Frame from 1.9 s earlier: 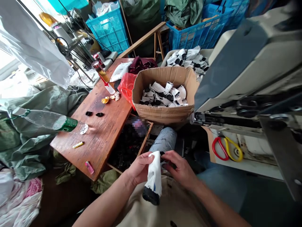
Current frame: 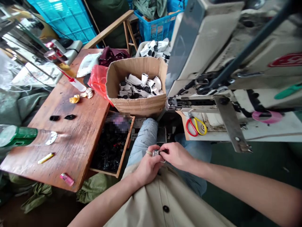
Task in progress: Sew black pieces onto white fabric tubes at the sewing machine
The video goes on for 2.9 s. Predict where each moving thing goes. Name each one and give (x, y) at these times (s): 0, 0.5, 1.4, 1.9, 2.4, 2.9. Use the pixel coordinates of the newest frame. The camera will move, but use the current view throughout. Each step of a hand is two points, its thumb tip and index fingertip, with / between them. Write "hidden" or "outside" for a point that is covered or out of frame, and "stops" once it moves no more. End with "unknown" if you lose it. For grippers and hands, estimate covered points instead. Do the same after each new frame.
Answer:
white fabric tube with black end: (157, 156) (160, 158) (167, 163) (180, 181) (173, 176) (170, 177)
small black piece: (161, 152) (162, 152) (170, 150) (180, 160) (172, 154) (171, 153)
left hand: (160, 162)/(164, 164) (162, 163)/(165, 163) (173, 155)/(173, 152) (186, 172)/(173, 164) (176, 163)/(170, 156) (170, 158)/(165, 160)
right hand: (163, 152)/(159, 154) (162, 154)/(165, 157) (174, 152)/(173, 154) (182, 171)/(186, 165) (175, 157)/(173, 156) (175, 158)/(174, 159)

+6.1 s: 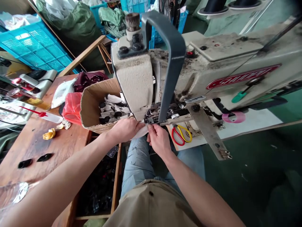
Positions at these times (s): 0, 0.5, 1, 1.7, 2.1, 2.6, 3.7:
white fabric tube with black end: (141, 131) (134, 132) (143, 130) (134, 131) (134, 134) (135, 131) (136, 131)
right hand: (148, 124)/(148, 135) (150, 124)/(147, 131) (146, 128)/(147, 132) (148, 124)/(147, 131) (149, 124)/(149, 132) (151, 125)/(146, 129) (150, 126)/(146, 128)

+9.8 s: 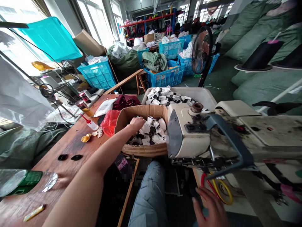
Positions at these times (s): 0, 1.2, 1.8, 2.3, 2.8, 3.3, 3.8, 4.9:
small black piece: hidden hidden hidden hidden (119, 192) (143, 205) (172, 220) (176, 221)
right hand: (195, 198)/(196, 189) outside outside (129, 202)/(134, 210) (120, 194)/(118, 191) (142, 201)/(143, 203) (178, 216)/(168, 206) outside

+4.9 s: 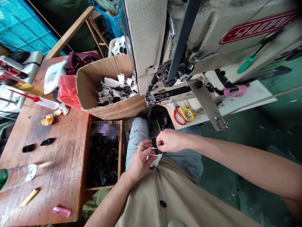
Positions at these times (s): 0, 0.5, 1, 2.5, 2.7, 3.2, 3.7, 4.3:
white fabric tube with black end: (155, 160) (152, 159) (154, 160) (165, 192) (162, 192) (163, 191) (163, 178) (164, 172)
small black piece: (155, 143) (152, 150) (157, 148) (160, 162) (158, 164) (158, 161) (158, 151) (158, 148)
left hand: (154, 155)/(155, 157) (153, 157)/(152, 159) (155, 158)/(156, 158) (160, 179)/(153, 168) (161, 182)/(157, 170) (161, 173)/(156, 174) (158, 159)/(155, 160) (155, 152)/(155, 157)
right hand: (162, 147)/(160, 153) (154, 152)/(151, 152) (155, 149)/(155, 151) (165, 172)/(173, 168) (162, 173)/(167, 168) (161, 167)/(162, 166) (165, 157)/(165, 159) (161, 152)/(163, 155)

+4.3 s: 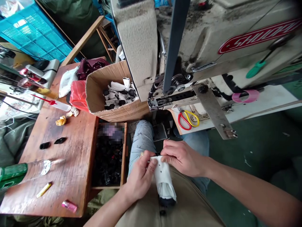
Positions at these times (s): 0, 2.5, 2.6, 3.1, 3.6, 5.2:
white fabric tube with black end: (164, 180) (140, 114) (140, 113) (140, 117) (148, 114) (139, 113)
left hand: (155, 159)/(155, 163) (144, 105)/(144, 108) (143, 106)/(143, 108) (145, 104)/(146, 108) (149, 109)/(143, 109) unknown
right hand: (161, 159)/(164, 162) (152, 108)/(151, 115) stops

